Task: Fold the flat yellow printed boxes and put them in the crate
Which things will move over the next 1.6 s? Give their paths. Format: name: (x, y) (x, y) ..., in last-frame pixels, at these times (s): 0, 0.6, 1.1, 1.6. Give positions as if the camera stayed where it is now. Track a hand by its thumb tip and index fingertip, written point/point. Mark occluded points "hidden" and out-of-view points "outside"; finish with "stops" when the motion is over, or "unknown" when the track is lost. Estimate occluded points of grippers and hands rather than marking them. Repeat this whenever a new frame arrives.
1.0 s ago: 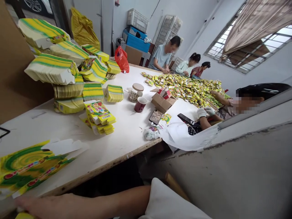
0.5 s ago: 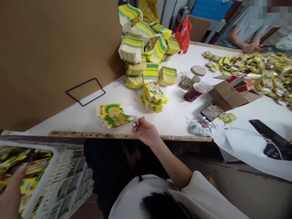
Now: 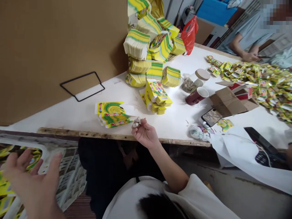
yellow printed box: (113, 116) (114, 115) (112, 110) (101, 141)
left hand: (68, 155)/(13, 153) (74, 154)/(52, 144) (86, 154)/(76, 144) (95, 144)/(99, 140)
right hand: (142, 117)/(144, 123) (124, 120)/(126, 112) (123, 116)/(120, 106) (115, 142)/(114, 134)

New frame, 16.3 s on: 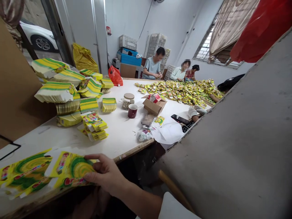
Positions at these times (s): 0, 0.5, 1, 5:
yellow printed box: (72, 168) (169, 103) (123, 114) outside
left hand: (100, 196)/(100, 186) (117, 185)/(121, 176) (97, 199)/(99, 189) unknown
right hand: (81, 179)/(84, 158) (157, 119)/(178, 107) (123, 131)/(125, 122) outside

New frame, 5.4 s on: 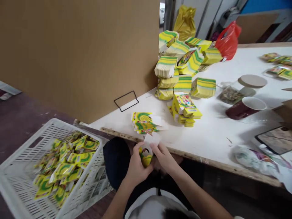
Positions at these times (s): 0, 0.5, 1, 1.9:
yellow printed box: (146, 154) (144, 152) (144, 154) (75, 144)
left hand: (151, 160)/(144, 144) (149, 157)/(141, 141) (145, 162)/(142, 144) (91, 148)/(58, 150)
right hand: (148, 143)/(145, 132) (149, 154)/(137, 146) (148, 162)/(142, 157) (153, 125)/(152, 119)

